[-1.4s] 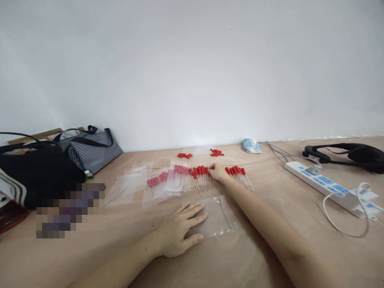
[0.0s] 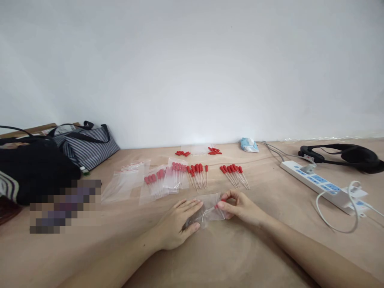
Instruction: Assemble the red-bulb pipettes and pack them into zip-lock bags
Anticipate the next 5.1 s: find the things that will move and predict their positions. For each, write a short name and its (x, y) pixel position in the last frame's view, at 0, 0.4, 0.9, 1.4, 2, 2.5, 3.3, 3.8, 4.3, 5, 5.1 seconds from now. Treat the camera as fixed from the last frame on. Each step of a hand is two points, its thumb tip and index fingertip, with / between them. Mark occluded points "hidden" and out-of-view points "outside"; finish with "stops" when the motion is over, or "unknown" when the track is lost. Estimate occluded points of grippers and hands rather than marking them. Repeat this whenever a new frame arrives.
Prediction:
red-bulb pipette: (214, 206) (214, 207) (213, 217) (213, 217) (213, 217) (213, 217) (213, 217) (213, 217) (213, 217) hidden hidden
red-bulb pipette: hidden hidden hidden hidden (241, 185) (220, 202) (211, 214) (211, 214) (211, 214) hidden hidden
red-bulb pipette: hidden hidden hidden hidden hidden hidden hidden (236, 176) (224, 196) (210, 208) (210, 208)
left hand: (198, 226)/(205, 204) (197, 228)/(202, 205) (191, 229)/(203, 211) (193, 227)/(202, 215) (194, 227)/(190, 227) (194, 230)/(200, 208) (196, 229)/(204, 214) (195, 229)/(204, 215) (195, 229)/(202, 205) (195, 228)/(204, 214) (195, 228)/(204, 213)
right hand: (219, 206)/(223, 203) (223, 202)/(224, 202) (227, 197)/(227, 194) (223, 173)/(226, 176) (238, 180)/(243, 171) (224, 202)/(225, 199) (234, 172)/(238, 175) (233, 172)/(234, 169) (230, 189)/(230, 187) (235, 169)/(236, 170) (234, 168)/(237, 169)

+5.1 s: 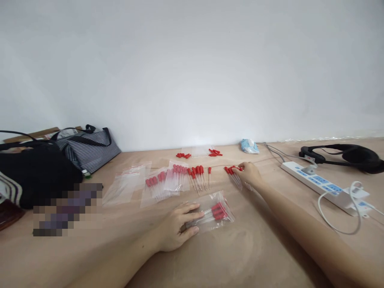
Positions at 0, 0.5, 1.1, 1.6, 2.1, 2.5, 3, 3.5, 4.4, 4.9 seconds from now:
red-bulb pipette: (244, 173) (244, 171) (223, 200) (211, 204) hidden hidden hidden hidden hidden hidden
red-bulb pipette: hidden hidden hidden hidden hidden hidden hidden (237, 183) (215, 198) (210, 203)
left hand: (197, 230)/(206, 215) (196, 229)/(206, 215) (196, 229)/(204, 203) (197, 228)/(204, 204) (197, 228)/(207, 213) (196, 232)/(207, 219) (196, 231)/(206, 218) (195, 232)/(206, 215) (196, 231)/(205, 207) (196, 231)/(206, 207)
right hand: (235, 169)/(238, 170) (242, 161)/(242, 163) (225, 195)/(227, 195) (219, 195)/(213, 195) (226, 181)/(226, 185) (225, 172)/(229, 173) (226, 172)/(227, 171) (240, 178)/(241, 179) (220, 196)/(222, 194) (216, 202)/(215, 198)

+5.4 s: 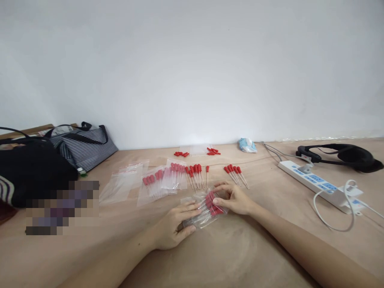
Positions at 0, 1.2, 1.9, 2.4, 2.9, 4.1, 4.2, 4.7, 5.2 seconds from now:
clear zip-lock bag: (204, 210) (223, 182) (221, 177) stops
clear zip-lock bag: hidden (115, 185) (144, 182) (168, 180) (201, 210) (204, 211) stops
red-bulb pipette: hidden hidden hidden hidden hidden (225, 175) (228, 180) (212, 202) (206, 216)
left hand: (194, 228)/(206, 212) (187, 215)/(193, 208) unknown
right hand: (214, 199)/(212, 193) (227, 166)/(223, 167) (240, 177)/(237, 176) (235, 177)/(234, 178) unknown

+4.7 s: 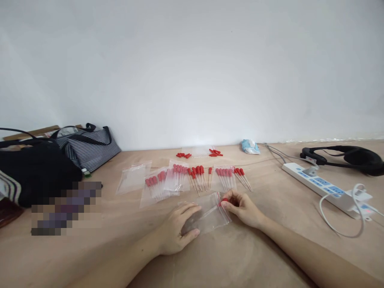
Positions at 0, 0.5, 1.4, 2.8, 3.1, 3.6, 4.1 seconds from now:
red-bulb pipette: (217, 206) (211, 220) stops
red-bulb pipette: hidden hidden (240, 177) (217, 206) (210, 212) (207, 216) (207, 214)
left hand: (196, 232)/(202, 210) (197, 231)/(204, 212) (197, 229)/(202, 220) (199, 232)/(203, 210) stops
right hand: (222, 204)/(225, 203) (224, 206)/(222, 211) (246, 180)/(246, 168) (220, 205)/(223, 204) (218, 206)/(215, 205) (214, 207)/(220, 213) (218, 218)/(216, 211)

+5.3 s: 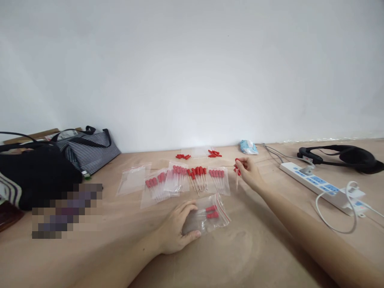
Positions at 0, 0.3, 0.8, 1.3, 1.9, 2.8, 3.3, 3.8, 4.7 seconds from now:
red-bulb pipette: (237, 174) (235, 190) (214, 203) (207, 211) (205, 210) (205, 210) hidden hidden hidden
red-bulb pipette: hidden hidden (242, 177) (242, 177) (240, 174) (231, 193) (213, 207) (207, 212) hidden
red-bulb pipette: hidden hidden (246, 177) (246, 177) (246, 177) (246, 177) (246, 177) (246, 177) (236, 187)
left hand: (197, 234)/(200, 212) (197, 234)/(194, 221) (197, 229)/(202, 204) (196, 228)/(201, 204) (197, 230)/(203, 212) (197, 230)/(204, 207) stops
right hand: (237, 162)/(237, 161) (246, 176)/(244, 174) (222, 199)/(224, 197) (214, 205)/(218, 214) (236, 172)/(240, 171) (239, 178)/(239, 177) (217, 208)/(220, 208) (219, 202)/(221, 208) (238, 178)/(239, 176)

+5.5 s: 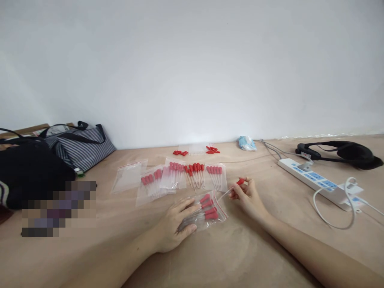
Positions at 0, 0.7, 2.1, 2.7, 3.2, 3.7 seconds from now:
clear zip-lock bag: (205, 210) (203, 210) (227, 175) (230, 173) stops
clear zip-lock bag: (128, 176) (128, 176) (128, 176) (129, 173) (127, 175) (117, 166)
red-bulb pipette: (232, 189) (206, 204) hidden hidden hidden hidden
left hand: (193, 227)/(201, 207) (193, 225)/(202, 203) (178, 200)/(181, 190) (129, 180)/(123, 181) (130, 179)/(126, 180) (114, 173)/(116, 169)
right hand: (233, 184)/(239, 182) (215, 202)/(213, 207) (227, 158)/(225, 160) (208, 171)/(208, 173) (197, 164)/(198, 166) (208, 158)/(207, 159)

